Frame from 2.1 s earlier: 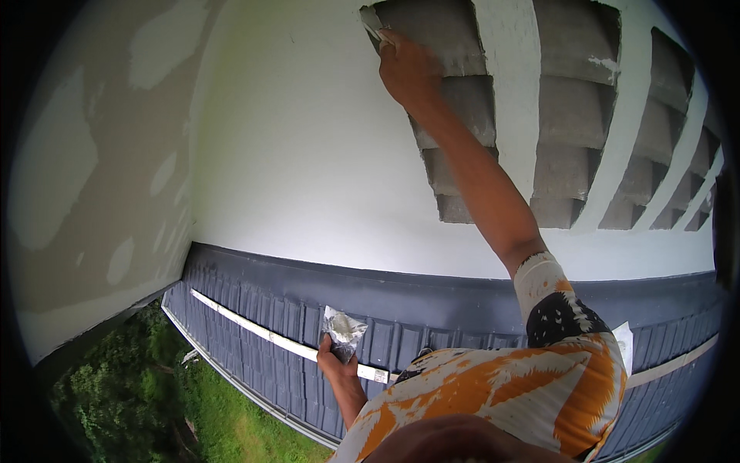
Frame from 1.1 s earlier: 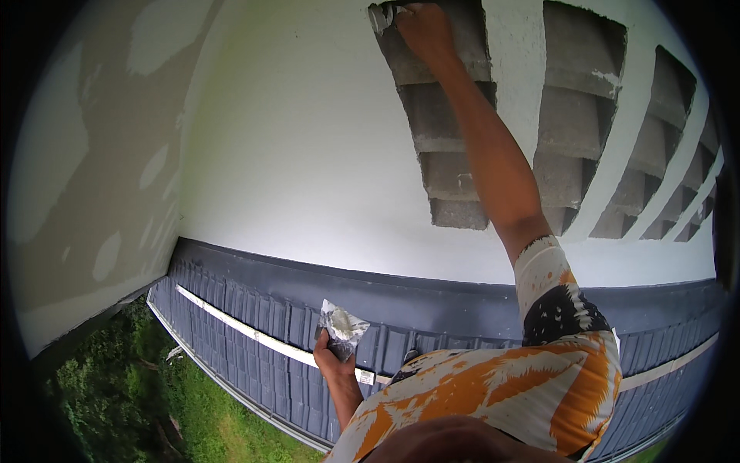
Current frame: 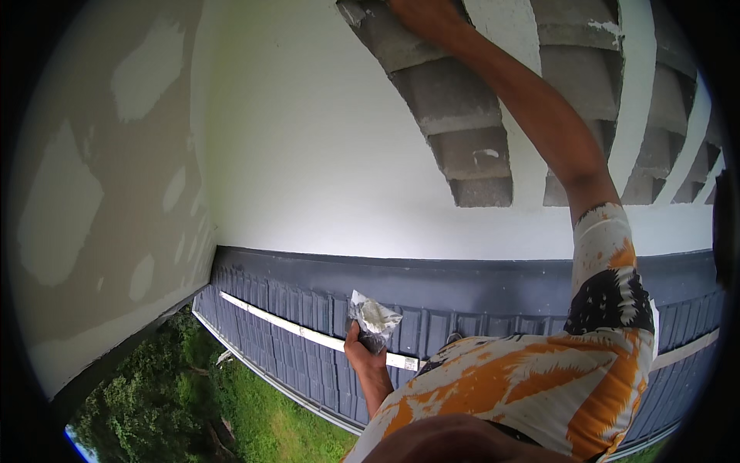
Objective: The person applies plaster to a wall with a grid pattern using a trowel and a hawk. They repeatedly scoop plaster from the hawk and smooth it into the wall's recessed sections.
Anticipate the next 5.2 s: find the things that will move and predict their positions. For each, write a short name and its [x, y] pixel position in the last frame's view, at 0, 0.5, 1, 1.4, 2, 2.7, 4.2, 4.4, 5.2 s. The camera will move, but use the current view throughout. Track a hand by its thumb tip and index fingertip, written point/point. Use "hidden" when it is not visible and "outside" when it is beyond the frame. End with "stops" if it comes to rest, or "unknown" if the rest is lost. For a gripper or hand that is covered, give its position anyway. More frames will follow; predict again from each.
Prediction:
narrow putty knife: hidden hidden [376, 43] [370, 46] [378, 39] [382, 71] [409, 223] [402, 254] [393, 7]
wide metal plaster hawk blade: [373, 319] [373, 317] [373, 320] [374, 315] [374, 315] [372, 313] [366, 261] [359, 264] [359, 276]
left hand: [355, 322]/[361, 311] [353, 320]/[361, 308] [353, 322]/[360, 309] [352, 317]/[360, 305] [354, 317]/[362, 306] [350, 315]/[355, 300] [345, 268]/[347, 258] [336, 269]/[336, 261] [337, 281]/[337, 269]
right hand: [399, 9]/[399, 5] [397, 18]/[404, 17] [386, 43]/[379, 31] [386, 49]/[391, 50] [389, 54]/[380, 38] [401, 84]/[391, 71] [430, 226]/[406, 228] [433, 235]/[409, 247] [418, 11]/[405, 3]

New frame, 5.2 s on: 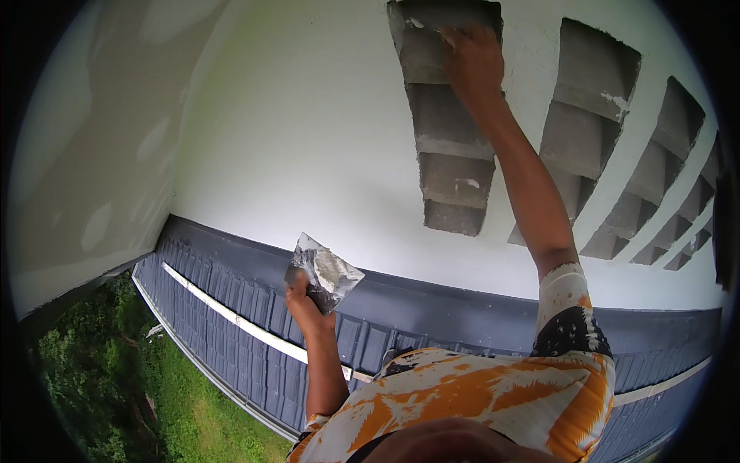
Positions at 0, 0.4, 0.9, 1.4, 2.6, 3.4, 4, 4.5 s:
narrow putty knife: [434, 28] [423, 9] [421, 13] [406, 19] hidden hidden [392, 13] [405, 42]
wide metal plaster hawk blade: [324, 272] [325, 289] [331, 282] [324, 286] [316, 294] stops
left hand: [301, 273]/[302, 261] [304, 289]/[306, 277] [309, 281]/[311, 269] [303, 283]/[306, 272] [294, 293]/[297, 282] [299, 289]/[301, 278] stops
right hand: [455, 39]/[445, 28] [435, 25]/[434, 21] [433, 26]/[436, 27] [419, 30]/[427, 31] [422, 20]/[431, 26] [413, 8]/[416, 16] [391, 26]/[391, 28] [421, 47]/[415, 39]

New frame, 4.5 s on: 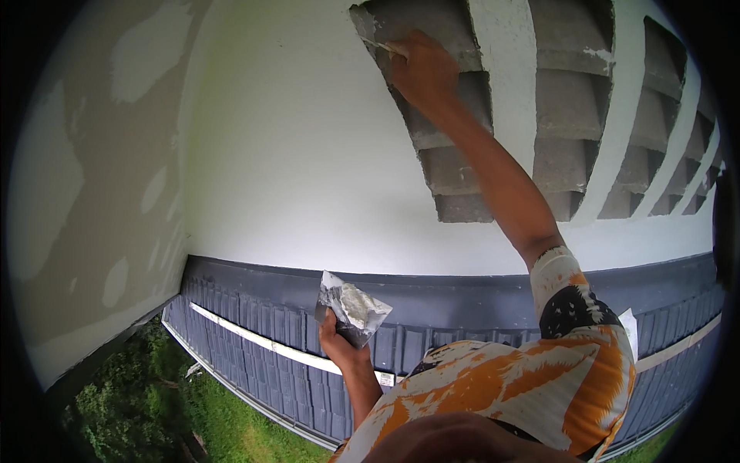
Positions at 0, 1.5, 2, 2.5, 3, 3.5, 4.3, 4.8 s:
narrow putty knife: [380, 45] [387, 13] [386, 8] [395, 7] outside [402, 2] [397, 7] [394, 5]
wide metal plaster hawk blade: [351, 309] [358, 301] stops
left hand: [328, 311]/[331, 299] [333, 301]/[338, 288] [336, 301]/[340, 289] [336, 299]/[341, 287] [337, 294]/[344, 279] [334, 296]/[340, 281] stops
right hand: [398, 47]/[390, 40] [395, 22]/[394, 22] [389, 0]/[389, 5] [398, 2]/[398, 6] [419, 1]/[415, 1] [416, 23]/[410, 10] [412, 25]/[413, 25] [406, 22]/[401, 13]

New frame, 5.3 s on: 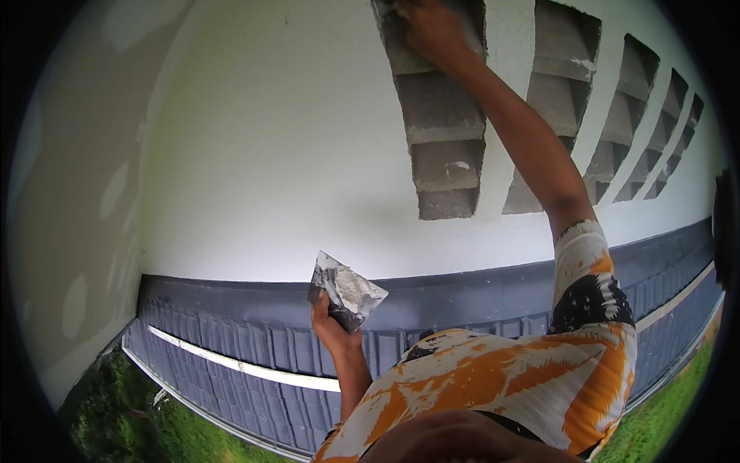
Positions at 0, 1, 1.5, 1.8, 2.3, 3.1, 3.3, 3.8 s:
narrow putty knife: [395, 7] [378, 4] [390, 13] [386, 15] [374, 34] [386, 57] [394, 23] [399, 128]
left hand: [323, 293]/[325, 280] [320, 294]/[324, 281] [320, 292]/[325, 278] [321, 293]/[326, 279] [320, 290]/[325, 277] [320, 292]/[327, 277] [321, 289]/[327, 274] [316, 277]/[322, 258]
right hand: [407, 20]/[404, 11] [376, 11]/[377, 20] [396, 22]/[397, 26] [384, 29]/[380, 26] [385, 44]/[378, 33] [388, 62]/[380, 47] [398, 35]/[394, 26] [412, 145]/[399, 128]

